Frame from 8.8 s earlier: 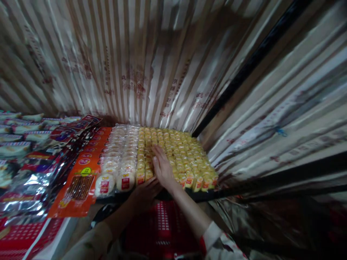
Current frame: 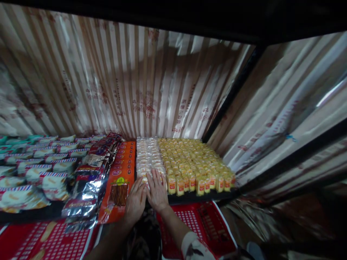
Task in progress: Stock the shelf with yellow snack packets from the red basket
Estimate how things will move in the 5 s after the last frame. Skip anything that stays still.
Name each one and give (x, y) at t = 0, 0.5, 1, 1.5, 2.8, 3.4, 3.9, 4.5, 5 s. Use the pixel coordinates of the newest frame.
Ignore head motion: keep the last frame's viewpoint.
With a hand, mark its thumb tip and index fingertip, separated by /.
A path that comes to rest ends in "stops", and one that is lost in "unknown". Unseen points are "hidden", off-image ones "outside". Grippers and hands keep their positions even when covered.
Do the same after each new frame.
long orange snack packet: (120, 181) (120, 181) (119, 175) (125, 174) (125, 175) (123, 173) stops
left hand: (143, 189)/(146, 182) (131, 202)/(137, 192) (124, 199)/(127, 186) (130, 192)/(126, 182) (131, 194)/(128, 179) (129, 192)/(127, 180) (128, 191)/(126, 179) (94, 221)/(105, 208) outside
right hand: (147, 186)/(147, 172) (148, 191)/(148, 179) (132, 181)/(132, 170) (116, 157)/(119, 151) (120, 151)/(123, 148) (123, 161)/(123, 154) (153, 206)/(153, 197) (139, 227)/(139, 216) outside

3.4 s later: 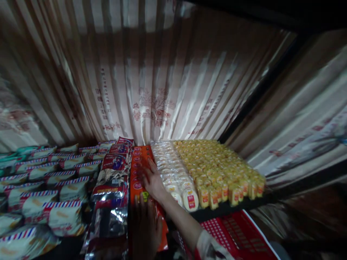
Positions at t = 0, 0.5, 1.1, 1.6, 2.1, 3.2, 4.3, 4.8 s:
dark red and silver foil packet: (111, 195) (111, 195) (111, 195) (111, 195) (111, 195) (107, 200) (117, 195) (119, 192)
left hand: (157, 215)/(151, 199) (157, 215)/(151, 199) outside/(147, 258) outside unknown
right hand: (144, 176)/(141, 167) (199, 237)/(193, 222) outside/(182, 251) outside unknown

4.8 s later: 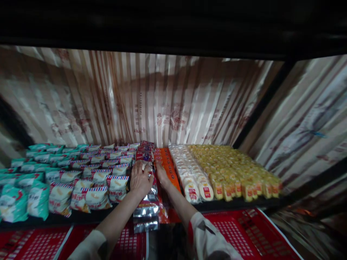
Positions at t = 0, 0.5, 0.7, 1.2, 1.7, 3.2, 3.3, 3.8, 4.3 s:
dark red and silver foil packet: (146, 182) (146, 183) (147, 183) (147, 181) (147, 181) (142, 172) stops
left hand: (151, 175)/(147, 165) (151, 177)/(148, 167) (150, 177)/(148, 167) (150, 174)/(148, 164) (150, 175)/(148, 165) (110, 221)/(118, 200) (110, 220)/(118, 199) (112, 216)/(123, 201) (116, 217)/(123, 210)

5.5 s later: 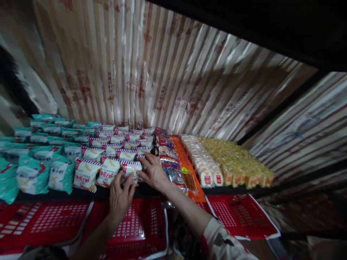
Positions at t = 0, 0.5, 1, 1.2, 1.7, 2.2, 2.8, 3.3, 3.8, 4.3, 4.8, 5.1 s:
white snack bag with striped edge: (131, 173) (134, 172) (138, 169) (137, 169) (137, 170) (138, 169) (139, 168) (138, 169) (134, 171) (133, 173) (132, 173) (129, 173)
left hand: (132, 183)/(132, 173) (136, 184)/(136, 172) (139, 181)/(138, 169) (138, 181)/(135, 169) (138, 181)/(136, 170) (139, 178)/(135, 167) (137, 177)/(137, 166) (137, 179)/(135, 167) (131, 183)/(131, 171) (114, 177)/(115, 165) (111, 176)/(113, 163) (110, 176)/(113, 165)
right hand: (138, 172)/(139, 158) (143, 160)/(141, 152) (144, 150)/(141, 147) (143, 149)/(141, 148) (143, 142)/(141, 138) (144, 140)/(144, 138) (141, 135)/(143, 139) (143, 136)/(142, 138) (141, 169)/(136, 162) (138, 171)/(132, 159) (137, 170)/(132, 159) (133, 171)/(130, 159)

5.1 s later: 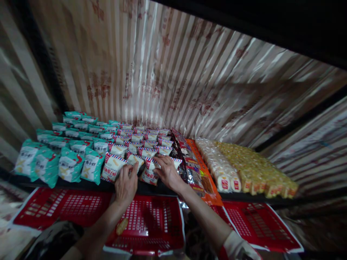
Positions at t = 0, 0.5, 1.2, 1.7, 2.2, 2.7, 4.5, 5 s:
white snack bag with striped edge: (151, 172) (150, 171) (153, 170) (155, 170) (157, 169) (157, 171) (165, 174) (165, 174)
dark red and silver foil packet: (189, 163) (189, 163) (189, 163) (189, 163) (189, 163) (189, 163) (211, 175) (205, 173)
left hand: (135, 173)/(137, 163) (147, 185)/(147, 177) (150, 179)/(149, 174) (150, 179)/(149, 174) (152, 178)/(150, 174) (156, 184)/(155, 181) (211, 157)/(209, 159) (204, 149)/(204, 150)
right hand: (156, 170)/(152, 158) (153, 170)/(151, 158) (149, 152)/(145, 148) (147, 142)/(146, 143) (147, 138)/(145, 137) (164, 139)/(160, 137) (210, 164)/(204, 161) (208, 162)/(203, 159)

